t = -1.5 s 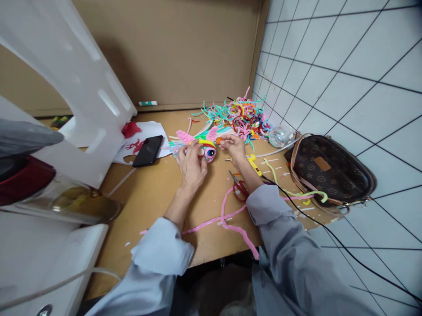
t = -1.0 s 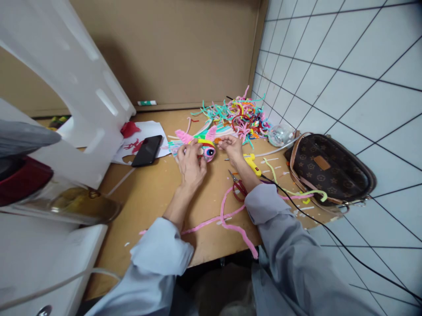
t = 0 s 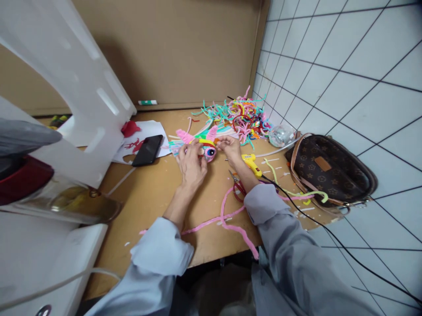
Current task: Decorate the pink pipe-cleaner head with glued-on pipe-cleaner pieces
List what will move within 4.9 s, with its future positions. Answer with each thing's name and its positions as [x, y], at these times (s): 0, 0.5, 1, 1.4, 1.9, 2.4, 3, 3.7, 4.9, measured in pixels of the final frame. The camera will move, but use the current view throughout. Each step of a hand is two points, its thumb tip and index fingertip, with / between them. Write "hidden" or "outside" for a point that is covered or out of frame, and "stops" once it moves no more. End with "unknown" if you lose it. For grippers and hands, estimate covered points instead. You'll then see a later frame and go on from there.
right hand: [214, 142]/[217, 140] [214, 143]/[217, 141] [214, 143]/[217, 142] [214, 143]/[217, 141] [215, 144]/[217, 142] [214, 143]/[217, 142] [216, 145]/[218, 141] [215, 145]/[218, 141] [210, 153]/[217, 149]

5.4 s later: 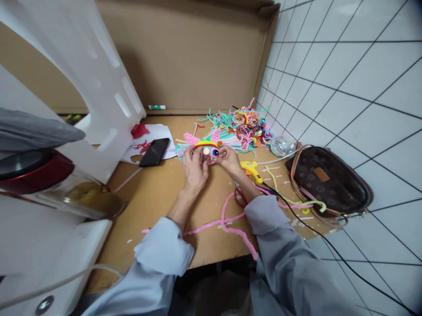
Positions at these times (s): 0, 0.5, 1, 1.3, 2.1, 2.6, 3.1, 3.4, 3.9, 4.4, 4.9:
small orange pipe-cleaner piece: hidden [204, 181] [204, 181] [204, 181] [204, 181] [204, 179] [212, 172] [219, 166] [221, 169] [214, 164] [206, 159]
left hand: [204, 163]/[203, 149] [199, 167]/[194, 156] [202, 167]/[196, 156] [202, 167]/[196, 156] [189, 162]/[190, 156] [182, 161]/[182, 156] [197, 162]/[199, 158] [213, 163]/[215, 165] [222, 167]/[220, 171] [215, 161]/[213, 165] [211, 158]/[205, 163]
right hand: [213, 160]/[218, 155] [215, 159]/[218, 154] [215, 156]/[218, 153] [214, 156]/[217, 152] [218, 154]/[217, 154] [205, 177]/[206, 179] [207, 173]/[203, 175] [219, 166]/[221, 159] [219, 167]/[224, 162] [245, 162]/[251, 166] [244, 170]/[252, 171]

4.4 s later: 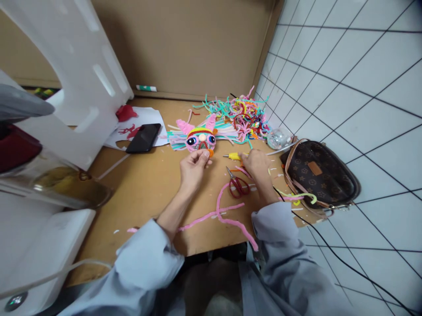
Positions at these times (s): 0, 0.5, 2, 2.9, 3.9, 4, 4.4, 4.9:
small orange pipe-cleaner piece: [210, 153] [202, 147] [196, 146] stops
yellow hot glue gun: [239, 157] [244, 157] [255, 131] [234, 141] stops
left hand: [212, 150]/[209, 154] [207, 146]/[201, 152] [200, 142]/[196, 149] [200, 141]/[196, 151] stops
right hand: [241, 153]/[247, 157] [240, 161]/[248, 162] [249, 138]/[254, 140] [233, 149]/[236, 149] stops

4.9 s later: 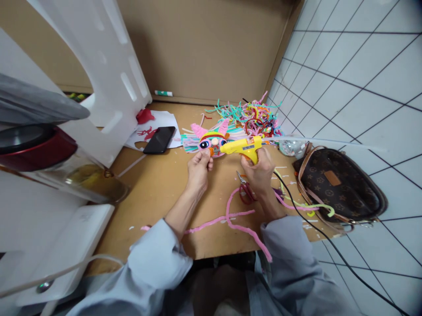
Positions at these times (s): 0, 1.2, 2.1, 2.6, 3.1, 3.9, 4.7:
small orange pipe-cleaner piece: [211, 152] [211, 151] [193, 146] [189, 145] [188, 140] [192, 142] [196, 145]
yellow hot glue gun: [244, 147] [246, 147] [252, 155] [251, 164] [248, 164] stops
left hand: [214, 145]/[209, 157] [214, 146]/[209, 157] [195, 141]/[192, 150] [191, 141]/[189, 148] [189, 139]/[190, 142] unknown
right hand: [245, 156]/[248, 154] [246, 156]/[248, 154] [251, 161]/[258, 160] [248, 166]/[259, 169] [227, 140]/[223, 135] [209, 148]/[211, 140] [207, 151]/[209, 141]

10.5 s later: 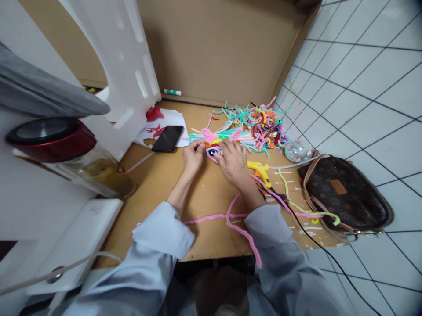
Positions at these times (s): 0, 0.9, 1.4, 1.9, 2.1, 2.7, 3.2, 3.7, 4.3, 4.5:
left hand: [203, 145]/[206, 146] [204, 144]/[206, 145] [203, 141]/[201, 141] [212, 143]/[201, 136] [215, 144]/[203, 136] stops
right hand: [215, 152]/[217, 143] [215, 153]/[217, 144] [215, 153]/[218, 143] [215, 153]/[217, 141] [215, 152]/[219, 137] [239, 140]/[234, 133] [239, 143]/[236, 140] [235, 144]/[233, 146] [233, 144]/[232, 145] [235, 143]/[234, 143]

